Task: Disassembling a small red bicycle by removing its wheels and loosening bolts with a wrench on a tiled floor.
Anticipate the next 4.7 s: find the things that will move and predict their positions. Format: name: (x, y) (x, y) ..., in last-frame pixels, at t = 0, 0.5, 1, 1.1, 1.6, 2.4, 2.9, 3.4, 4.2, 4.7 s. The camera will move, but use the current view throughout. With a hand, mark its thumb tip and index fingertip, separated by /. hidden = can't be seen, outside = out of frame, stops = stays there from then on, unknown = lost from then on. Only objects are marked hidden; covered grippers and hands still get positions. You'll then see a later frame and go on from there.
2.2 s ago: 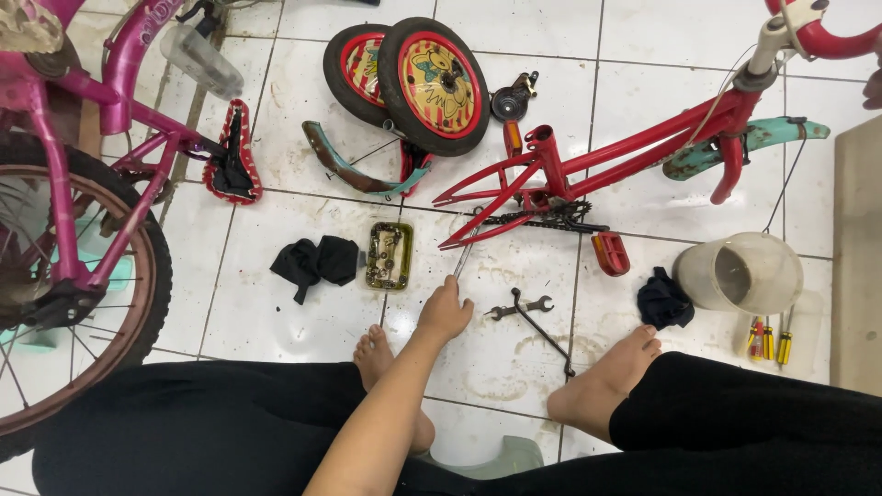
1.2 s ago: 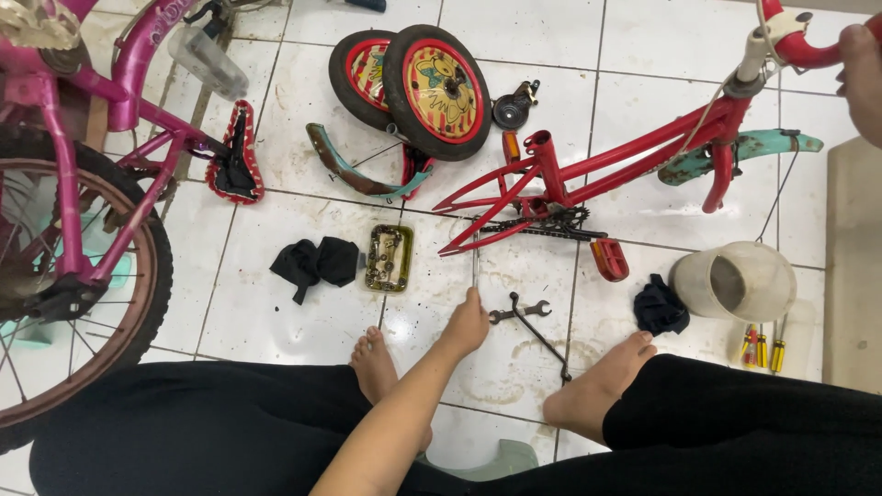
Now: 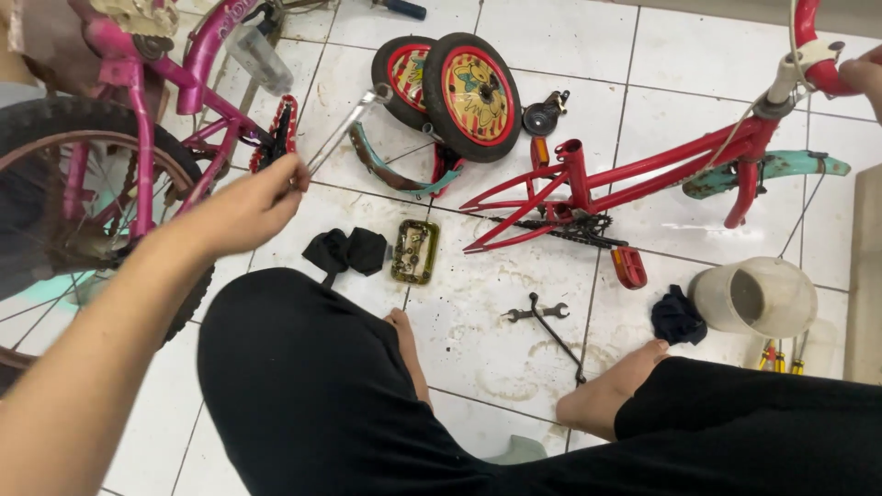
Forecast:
left hand: (295, 198)/(303, 192) (278, 205)/(277, 196) (283, 197)/(281, 179) (281, 196)/(279, 177) (418, 66)/(413, 26) (533, 238)/(516, 252) (530, 236)/(516, 256) (535, 235)/(518, 254) (532, 232)/(516, 249) (517, 236)/(507, 250)

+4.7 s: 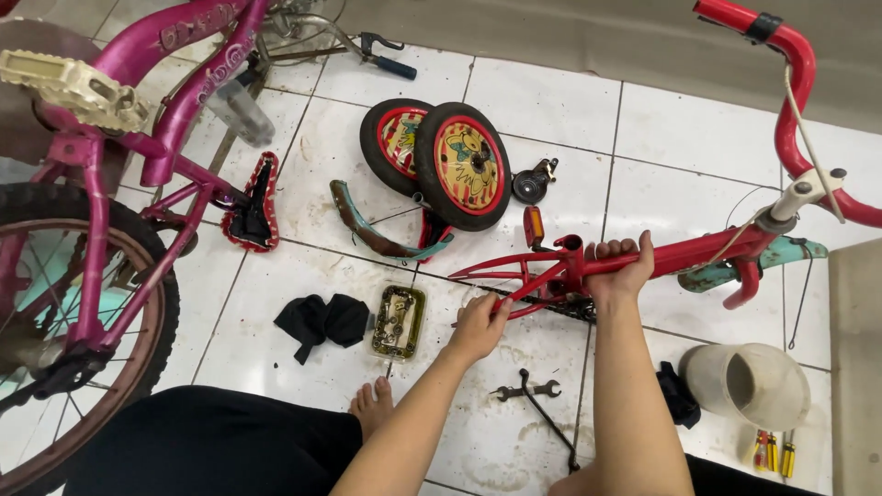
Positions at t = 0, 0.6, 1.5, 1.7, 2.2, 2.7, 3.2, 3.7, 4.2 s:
small red bicycle frame: (641, 265) (653, 269) (650, 268) (646, 267) (636, 268) (643, 272) (646, 270) (643, 271) (667, 266)
small red and yellow front wheel: (464, 165) (480, 170) (415, 65) (316, 41) (364, 196) (386, 222) (406, 239) (448, 286) (473, 288)
left hand: (512, 301)/(500, 313) (464, 187)/(417, 178) (379, 81)/(351, 87) (254, 80)/(204, 74) (313, 204)/(284, 194) (334, 236)/(312, 231) (386, 249)/(356, 239) (438, 304)/(419, 281) (457, 312)/(440, 282)
right hand: (652, 232)/(630, 250) (662, 240)/(645, 267) (661, 240)/(641, 265) (660, 237)/(639, 262) (652, 239)/(628, 259) (658, 239)/(635, 260) (660, 240)/(636, 255) (661, 237)/(634, 252) (691, 231)/(660, 250)

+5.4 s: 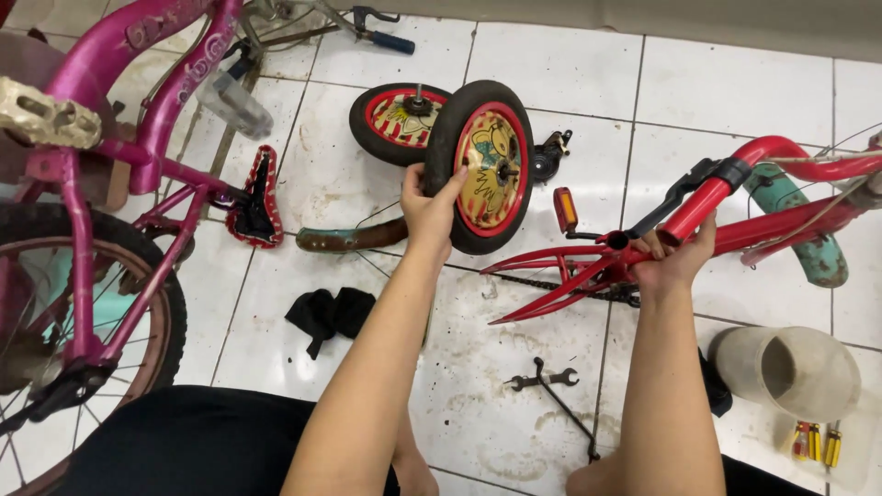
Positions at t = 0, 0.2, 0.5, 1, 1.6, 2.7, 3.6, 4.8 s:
small red bicycle frame: (696, 245) (693, 246) (690, 243) (689, 241) (684, 248) (682, 249) (685, 245) (718, 231)
small red and yellow front wheel: (481, 167) (500, 169) (524, 163) (550, 177) (540, 183) stops
small red and yellow rear wheel with axle: (397, 121) (397, 121) (397, 121) (397, 121) (397, 121) (400, 122) (461, 337) (461, 314)
left hand: (473, 166)/(445, 170) (490, 164)/(467, 172) (505, 154)/(486, 167) (521, 197)/(507, 211) (380, 133)/(350, 162) (374, 137)/(363, 61) (429, 355)/(450, 340) (432, 340)/(442, 313)
right hand: (717, 201)/(682, 226) (712, 206)/(684, 227) (700, 210)/(679, 229) (693, 218)/(684, 228) (707, 213)/(681, 234) (696, 217)/(667, 238) (711, 214)/(667, 218) (747, 203)/(713, 221)

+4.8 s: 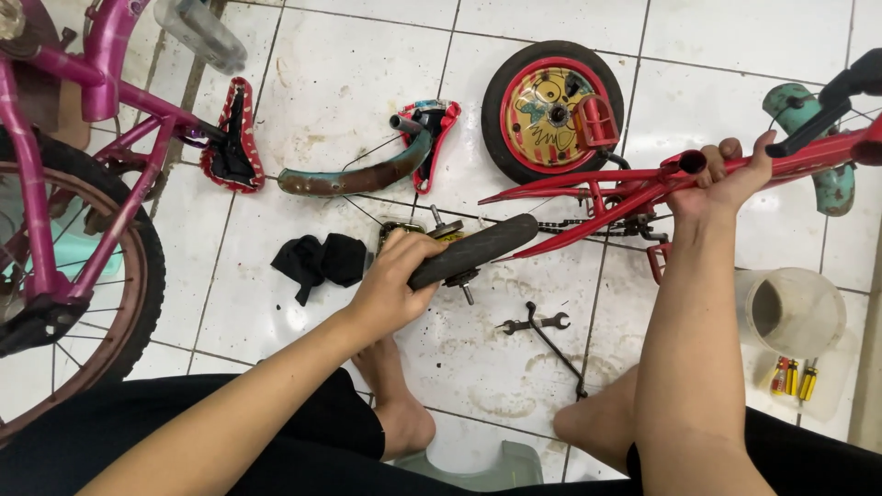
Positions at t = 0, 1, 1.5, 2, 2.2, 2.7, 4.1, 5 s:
small red bicycle frame: (744, 168) (750, 160) (753, 158) (741, 163) (738, 162) (735, 167) (735, 161) (723, 157)
small red and yellow rear wheel with axle: (466, 252) (505, 246) (497, 241) (494, 235) (492, 233) (498, 255) (499, 234) (493, 230)
left hand: (434, 280)/(445, 252) (471, 268)/(484, 241) (466, 261)/(477, 233) (465, 259)/(474, 225) (468, 253)/(472, 221) (464, 284)/(479, 247) (468, 254)/(480, 219) (466, 256)/(472, 220)
right hand: (780, 135)/(740, 156) (783, 133)/(747, 151) (789, 127)/(750, 150) (777, 134)/(737, 148) (777, 133)/(735, 148) (768, 137)/(730, 157) (777, 130)/(732, 148) (760, 124)/(718, 145)

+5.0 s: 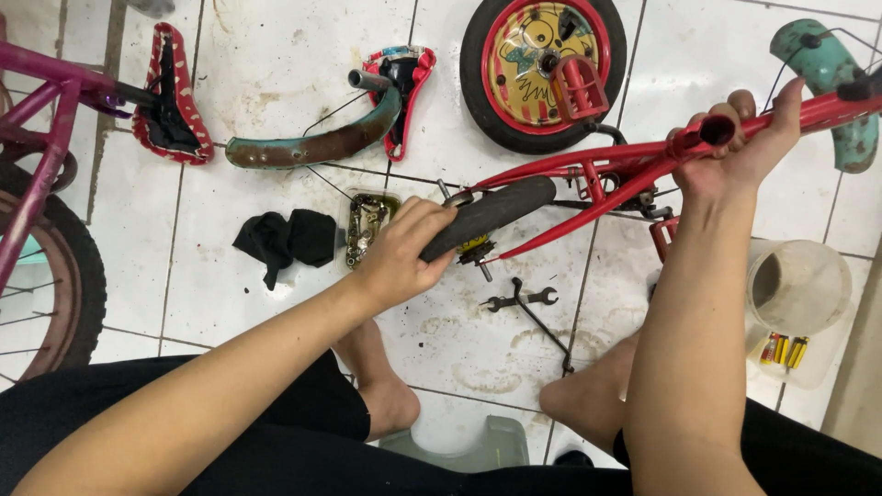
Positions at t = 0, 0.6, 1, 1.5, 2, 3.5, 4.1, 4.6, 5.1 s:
small red bicycle frame: (758, 130) (737, 147) (748, 147) (754, 136) (755, 139) (717, 147) (730, 131) (737, 128) (791, 126)
small red and yellow rear wheel with axle: (482, 219) (480, 237) (488, 233) (487, 225) (489, 229) (482, 245) (490, 245) (490, 248) (474, 242)
left hand: (451, 251)/(457, 211) (451, 284)/(473, 243) (453, 271)/(476, 233) (447, 254)/(464, 216) (444, 261)/(464, 226) (447, 290)/(483, 234) (424, 289)/(459, 238) (429, 282)/(457, 245) (417, 281)/(436, 233)
right hand: (811, 89)/(754, 113) (819, 94)/(765, 129) (823, 97)/(767, 124) (831, 94)/(775, 119) (825, 98)/(767, 119) (782, 100)/(732, 129) (789, 85)/(742, 120) (788, 76)/(746, 122) (851, 79)/(801, 118)

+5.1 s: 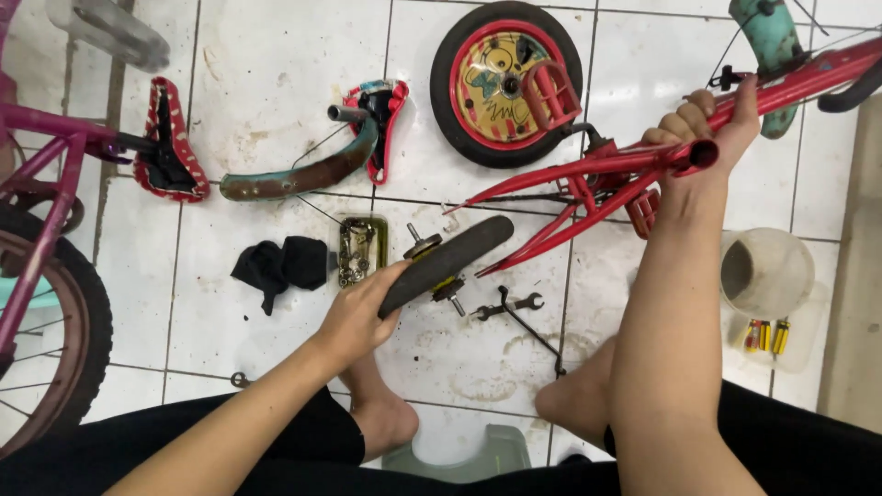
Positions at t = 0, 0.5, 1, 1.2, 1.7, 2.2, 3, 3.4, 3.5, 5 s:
small red bicycle frame: (717, 125) (665, 136) (674, 127) (675, 130) (664, 139) (655, 136) (651, 133) (665, 123) (662, 126) (646, 150)
small red and yellow rear wheel with axle: (444, 263) (455, 264) (452, 261) (445, 256) (445, 259) (450, 258) (451, 255) (499, 234) (499, 234) (415, 264)
left hand: (395, 306)/(405, 259) (403, 312)/(424, 263) (402, 305)/(417, 256) (401, 301)/(411, 248) (399, 301)/(409, 254) (412, 305)/(423, 258) (404, 305)/(426, 254) (521, 270)/(502, 181) (550, 265)/(516, 161) (512, 266)/(497, 185)
right hand: (760, 79)/(724, 118) (702, 87)/(675, 117) (718, 78)/(681, 110) (717, 84)/(680, 118) (710, 92)/(671, 120) (702, 89)/(665, 120) (699, 85)/(666, 120) (696, 84)/(672, 105) (695, 83)/(667, 108) (597, 222)/(588, 209)

